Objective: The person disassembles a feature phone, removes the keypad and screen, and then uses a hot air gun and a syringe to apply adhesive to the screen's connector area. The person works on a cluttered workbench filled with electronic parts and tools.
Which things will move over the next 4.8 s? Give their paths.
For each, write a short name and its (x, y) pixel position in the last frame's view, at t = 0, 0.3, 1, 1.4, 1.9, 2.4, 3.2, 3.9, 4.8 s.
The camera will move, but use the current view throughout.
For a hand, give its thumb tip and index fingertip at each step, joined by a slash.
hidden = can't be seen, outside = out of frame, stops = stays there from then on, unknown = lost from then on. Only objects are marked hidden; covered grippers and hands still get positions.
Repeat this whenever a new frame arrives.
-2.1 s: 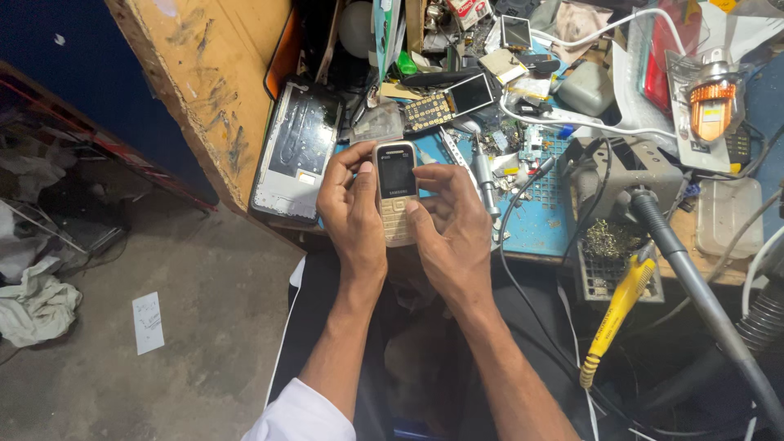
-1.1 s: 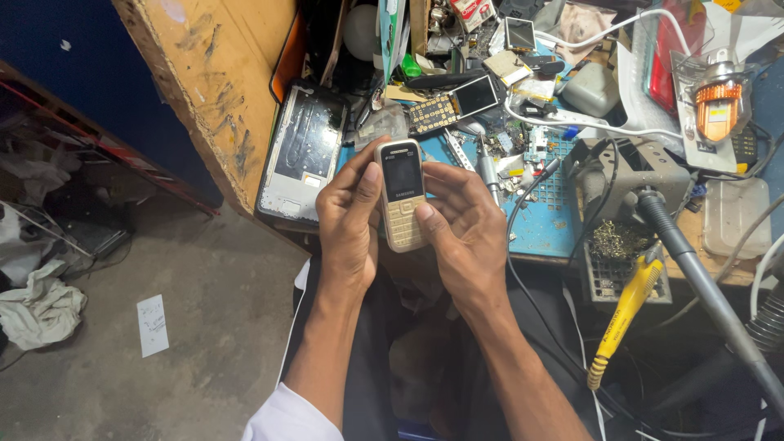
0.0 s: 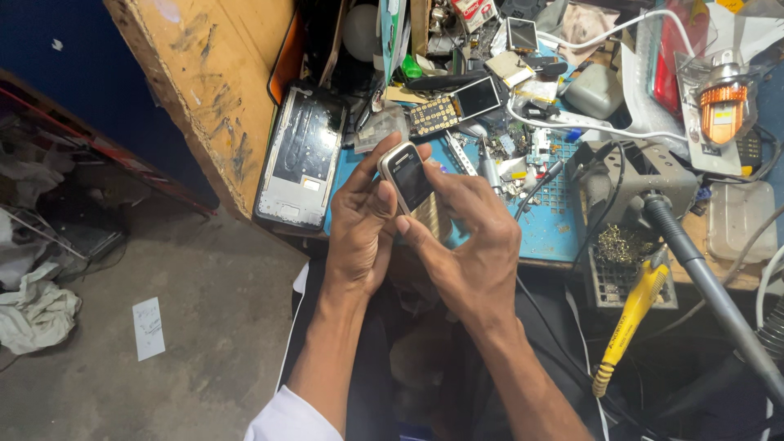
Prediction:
left hand: (388, 191)/(399, 139) (389, 197)/(400, 140) (388, 192)/(396, 140) (387, 184)/(395, 138) (384, 182)/(397, 137) (378, 179)/(393, 136) (379, 179)/(390, 135) (384, 188)/(391, 137) (410, 169)/(398, 130)
right hand: (399, 224)/(429, 166) (395, 226)/(430, 169) (398, 226)/(423, 175) (399, 224)/(423, 177) (397, 225)/(422, 178) (408, 216)/(427, 172) (409, 216)/(427, 173) (395, 222)/(418, 174) (410, 235)/(413, 182)

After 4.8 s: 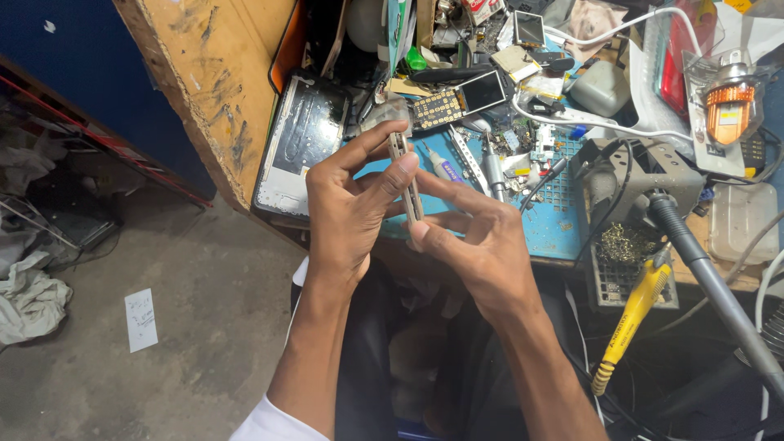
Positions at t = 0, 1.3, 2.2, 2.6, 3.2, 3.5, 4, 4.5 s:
gold phone front cover with keypad: (409, 186) (426, 210) (397, 182) (401, 178) (397, 171) (407, 178) (411, 196) (421, 216)
beige phone rear housing frame: (402, 187) (415, 210) (381, 194) (385, 186) (391, 174) (401, 179) (415, 196) (431, 216)
left hand: (416, 160)/(404, 120) (441, 194)/(433, 146) (371, 171)/(375, 113) (366, 167)/(375, 102) (410, 174)/(381, 108) (418, 185)/(397, 118) (424, 203)/(410, 128) (439, 234)/(431, 144)
right hand: (414, 228)/(418, 174) (433, 223)/(433, 201) (447, 204)/(428, 185) (430, 210)/(423, 194) (419, 217)/(416, 196) (418, 227)/(415, 199) (421, 226)/(420, 187) (437, 210)/(437, 160)

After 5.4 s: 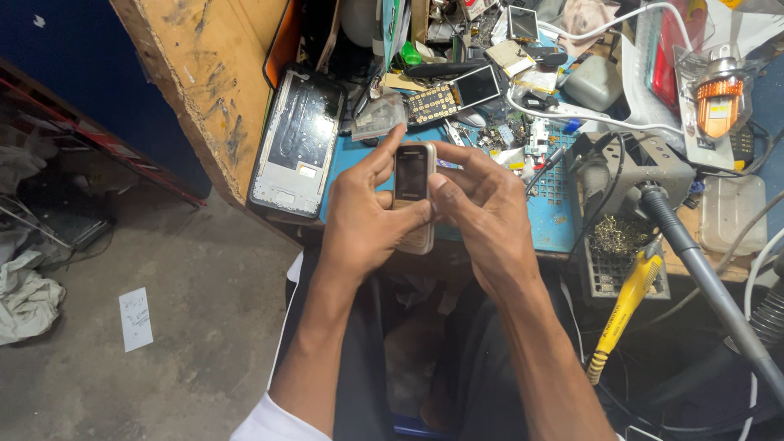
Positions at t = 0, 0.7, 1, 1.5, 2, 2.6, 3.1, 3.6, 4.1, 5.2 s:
gold phone front cover with keypad: (414, 197) (418, 187) (417, 184) (414, 185) (418, 182) (425, 173) (449, 168) (439, 181) (400, 177) (366, 182)
blue phone circuit board with screen and white key contacts: hidden hidden hidden hidden (396, 185) (404, 187) (380, 188) (343, 222) (340, 230) (329, 219)
beige phone rear housing frame: (432, 200) hidden hidden hidden (391, 190) (402, 191) (380, 190) (343, 225) (340, 233) (329, 221)
left hand: (433, 204)/(399, 120) (385, 159)/(405, 124) (386, 160)/(403, 122) (378, 159)/(398, 123) (378, 160)/(393, 124) (370, 159)/(391, 125) (336, 161)/(367, 125) (299, 196)/(329, 161) (298, 203)/(326, 169) (287, 191)/(318, 156)
right hand: (431, 175)/(425, 148) (435, 167)/(441, 145) (392, 211)/(423, 149) (397, 211)/(420, 150) (404, 204)/(427, 150) (422, 194)/(431, 153) (479, 173)/(450, 150) (457, 193)/(461, 160) (412, 192)/(422, 165) (384, 227)/(374, 193)

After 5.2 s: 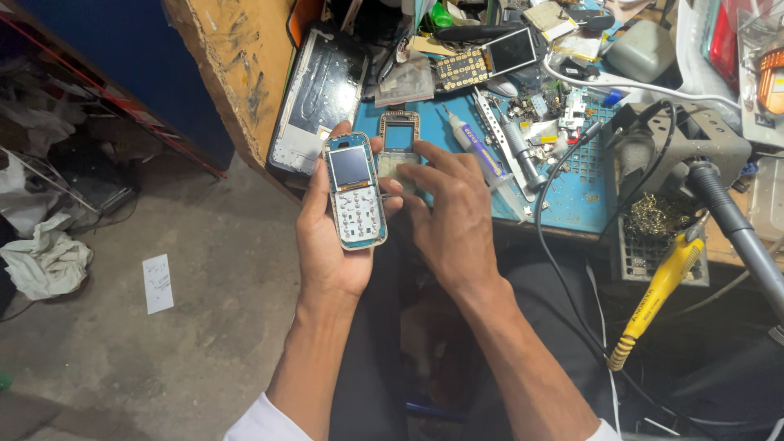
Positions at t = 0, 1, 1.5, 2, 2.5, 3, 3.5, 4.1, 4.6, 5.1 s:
gold phone front cover with keypad: (396, 152) (373, 150) stops
blue phone circuit board with screen and white key contacts: (355, 191) (343, 187) (422, 199) (438, 197) (444, 195) (452, 198) stops
beige phone rear housing frame: (355, 194) (343, 190) (422, 202) (438, 200) (444, 197) (451, 199) stops
left hand: (313, 160)/(345, 124) (298, 162)/(327, 120) (383, 162)/(418, 127) (398, 168)/(433, 155) (427, 184)/(456, 161) (436, 185)/(462, 159) (443, 208)/(458, 153) (432, 194)/(453, 151) (434, 193)/(451, 150) (439, 192)/(453, 148)
right hand: (411, 202)/(403, 165) (394, 178)/(391, 149) (451, 188)/(452, 160) (448, 200)/(457, 147) (465, 186)/(468, 141) (462, 191)/(463, 144) (465, 186)/(468, 140) (460, 189)/(466, 135) stops

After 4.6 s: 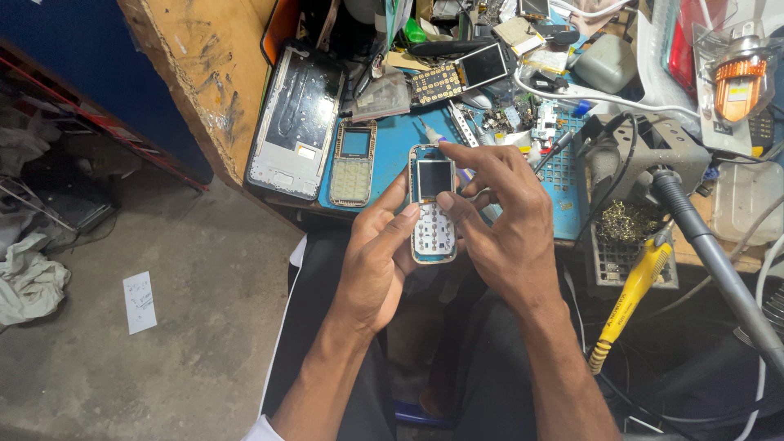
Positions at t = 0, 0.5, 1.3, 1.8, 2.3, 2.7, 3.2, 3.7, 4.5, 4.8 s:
beige phone rear housing frame: (432, 206) (432, 207) (419, 216) stops
right hand: (440, 200)/(442, 145) (439, 202)/(440, 146) (428, 208)/(441, 163) (429, 215)/(447, 169) (433, 213)/(453, 170) (448, 191)/(449, 162) (451, 186)/(455, 164) (451, 186)/(455, 163) (463, 174)/(455, 160) (461, 176)/(455, 163)

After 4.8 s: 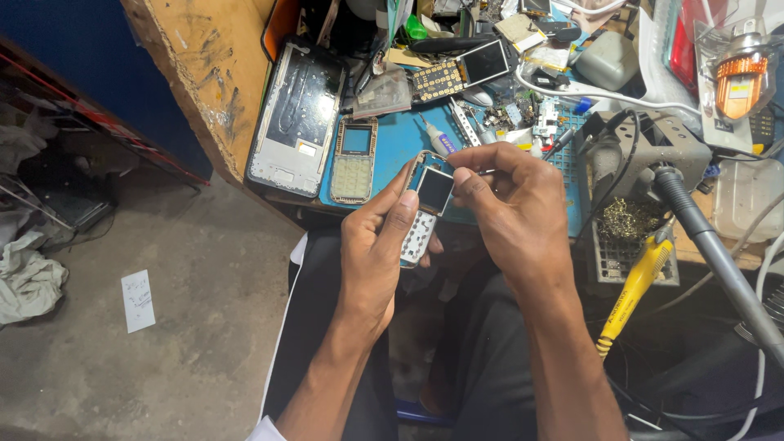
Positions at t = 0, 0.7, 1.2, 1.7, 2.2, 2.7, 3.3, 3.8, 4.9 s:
blue phone circuit board with screen and white key contacts: (428, 211) (428, 206) (436, 204) (448, 202) (455, 201) (456, 201) (459, 199) (458, 200) (461, 222)
beige phone rear housing frame: (419, 211) (415, 205) (405, 200) (376, 198) (395, 171) (406, 164) (405, 162) (402, 158) (389, 151)
left hand: (414, 195)/(420, 160) (411, 187)/(419, 151) (393, 181)/(413, 158) (368, 177)/(365, 164) (393, 159)/(375, 127) (397, 138)/(386, 141) (400, 166)/(392, 134) (425, 209)/(416, 167) (444, 173)/(456, 133)
right hand: (461, 174)/(455, 161) (443, 184)/(457, 155) (452, 181)/(464, 151) (465, 177)/(477, 149) (474, 176)/(489, 149) (477, 176)/(492, 149) (481, 176)/(496, 148) (482, 176)/(496, 149) (480, 194)/(494, 164)

